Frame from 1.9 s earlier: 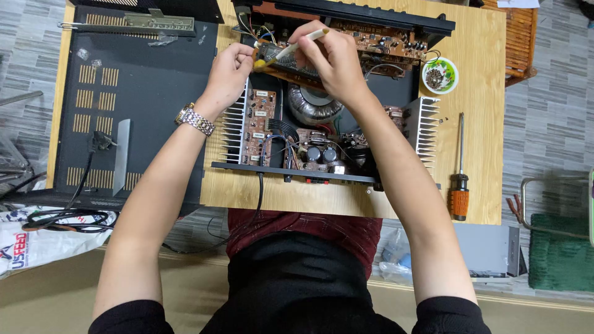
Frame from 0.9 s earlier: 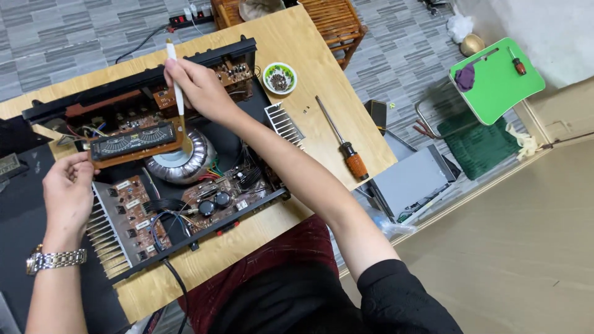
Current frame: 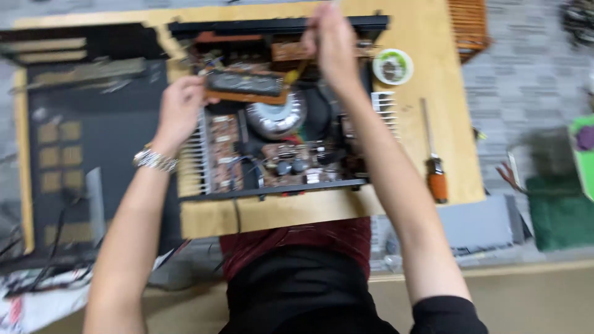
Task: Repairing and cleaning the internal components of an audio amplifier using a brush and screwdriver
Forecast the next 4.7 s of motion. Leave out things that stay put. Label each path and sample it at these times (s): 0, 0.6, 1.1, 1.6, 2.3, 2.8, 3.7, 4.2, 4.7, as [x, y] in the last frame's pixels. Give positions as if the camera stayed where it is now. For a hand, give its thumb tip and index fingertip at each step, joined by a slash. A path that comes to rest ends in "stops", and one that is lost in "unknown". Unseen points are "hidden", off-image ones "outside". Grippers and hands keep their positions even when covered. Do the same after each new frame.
white-handled brush with yellow bristles: [308, 51] [284, 58] [279, 65] [291, 63] [288, 57] [289, 63] [288, 59] stops
right hand: [329, 11]/[308, 22] [279, 47]/[275, 56] [275, 55]/[271, 65] [292, 40]/[274, 58] [285, 43]/[280, 55] [288, 37]/[278, 57] [285, 43]/[279, 58] [292, 38]/[284, 54] [293, 43]/[282, 49]

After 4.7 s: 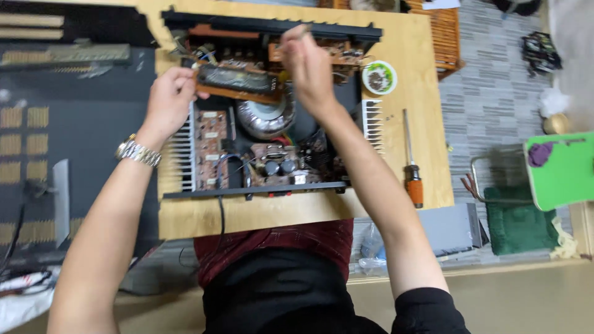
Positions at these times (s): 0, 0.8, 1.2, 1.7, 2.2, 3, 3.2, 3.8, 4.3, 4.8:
white-handled brush with yellow bristles: [291, 58] [279, 69] [287, 64] [285, 62] [265, 74] [270, 63] [305, 55] [279, 63] [273, 76] [267, 78]
brown circuit board with meter display: [239, 83] [237, 82] [237, 82] [241, 83] [225, 86] [231, 86] [237, 87] [232, 84] stops
left hand: [193, 78]/[197, 77] [191, 87]/[198, 80] [190, 86]/[198, 80] [197, 86]/[204, 90] [190, 84]/[195, 81] stops
right hand: [296, 44]/[282, 49] [279, 58]/[268, 72] [294, 42]/[278, 60] [285, 48]/[279, 52] [261, 68]/[259, 73] [265, 65]/[258, 67] [310, 34]/[291, 47] [279, 52]/[268, 48] [268, 70]/[264, 77] [260, 81]/[264, 83]

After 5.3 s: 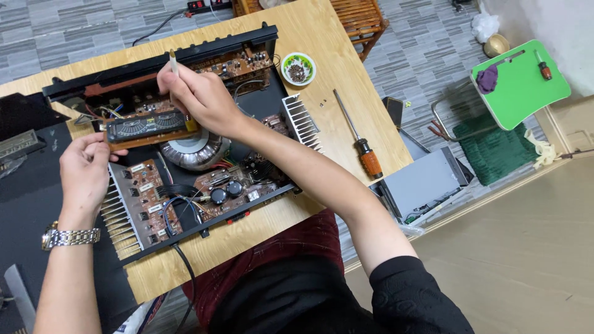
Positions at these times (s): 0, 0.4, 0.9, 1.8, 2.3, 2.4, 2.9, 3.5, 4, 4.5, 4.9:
white-handled brush with yellow bristles: [182, 91] [182, 92] [163, 105] [184, 81] [149, 110] [151, 116] [148, 116] [182, 91] [131, 127] [163, 103] [177, 83]
right hand: [169, 78]/[163, 93] [167, 77]/[169, 84] [152, 108]/[157, 109] [186, 52]/[170, 71] [159, 91]/[157, 101] [159, 100]/[154, 109] [155, 102]/[147, 108] [174, 56]/[176, 79] [141, 113]/[133, 119] [161, 77]/[158, 95] [177, 50]/[175, 69]

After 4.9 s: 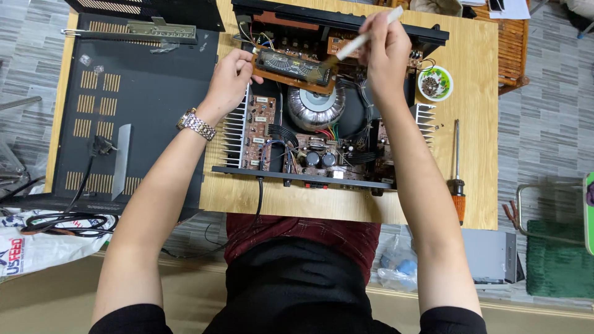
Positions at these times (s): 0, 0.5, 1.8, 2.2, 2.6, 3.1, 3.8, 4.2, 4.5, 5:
white-handled brush with yellow bristles: [355, 45] [345, 56] [331, 39] [332, 37] [335, 39] [336, 38] [330, 43] stops
right hand: [380, 15]/[360, 31] [363, 25]/[355, 41] [349, 30]/[333, 35] [351, 29]/[334, 33] [357, 24]/[337, 35] [357, 25]/[338, 34] [349, 31]/[330, 39] [350, 30]/[332, 40] [353, 27]/[334, 38] [348, 37]/[332, 43]

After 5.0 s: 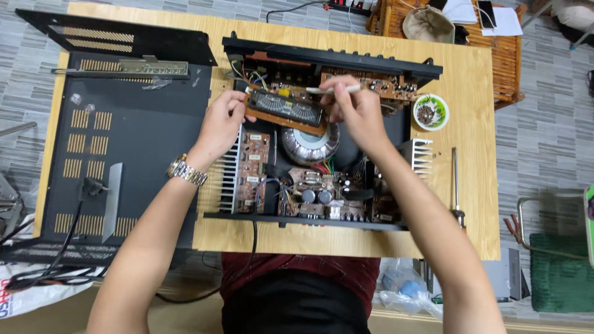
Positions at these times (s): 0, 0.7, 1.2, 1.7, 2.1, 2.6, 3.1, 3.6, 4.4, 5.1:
white-handled brush with yellow bristles: [320, 91] [306, 99] [306, 102] [307, 97] [320, 88] [314, 88] [339, 77] [337, 81] [332, 84] [274, 88]
right hand: [339, 84]/[323, 89] [310, 111]/[301, 102] [312, 110]/[303, 102] [314, 108]/[303, 98] [325, 87]/[318, 87] [325, 83]/[314, 84] [351, 71]/[339, 73] [351, 71]/[337, 77] [348, 72]/[334, 80] [284, 85]/[274, 88]

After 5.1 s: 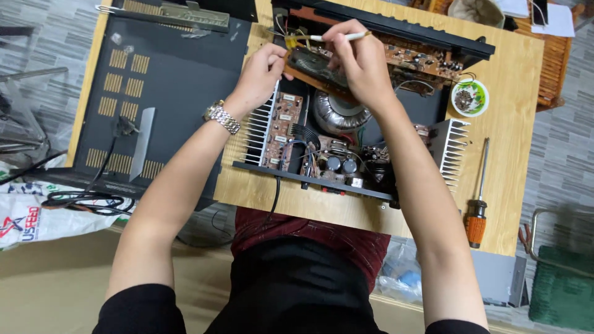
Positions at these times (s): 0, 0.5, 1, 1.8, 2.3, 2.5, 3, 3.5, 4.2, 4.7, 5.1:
white-handled brush with yellow bristles: [327, 38] [337, 34] [332, 39] [345, 38] [334, 52] [338, 43] [334, 54] [325, 52] [322, 54] [318, 58] [322, 54]
right hand: [339, 35]/[326, 40] [348, 33]/[334, 35] [345, 40]/[329, 40] [360, 34]/[341, 36] [342, 41]/[328, 52] [354, 35]/[336, 44] [347, 37]/[332, 53] [334, 46]/[321, 54] [327, 50]/[317, 57] [324, 50]/[313, 60] [328, 49]/[317, 57]

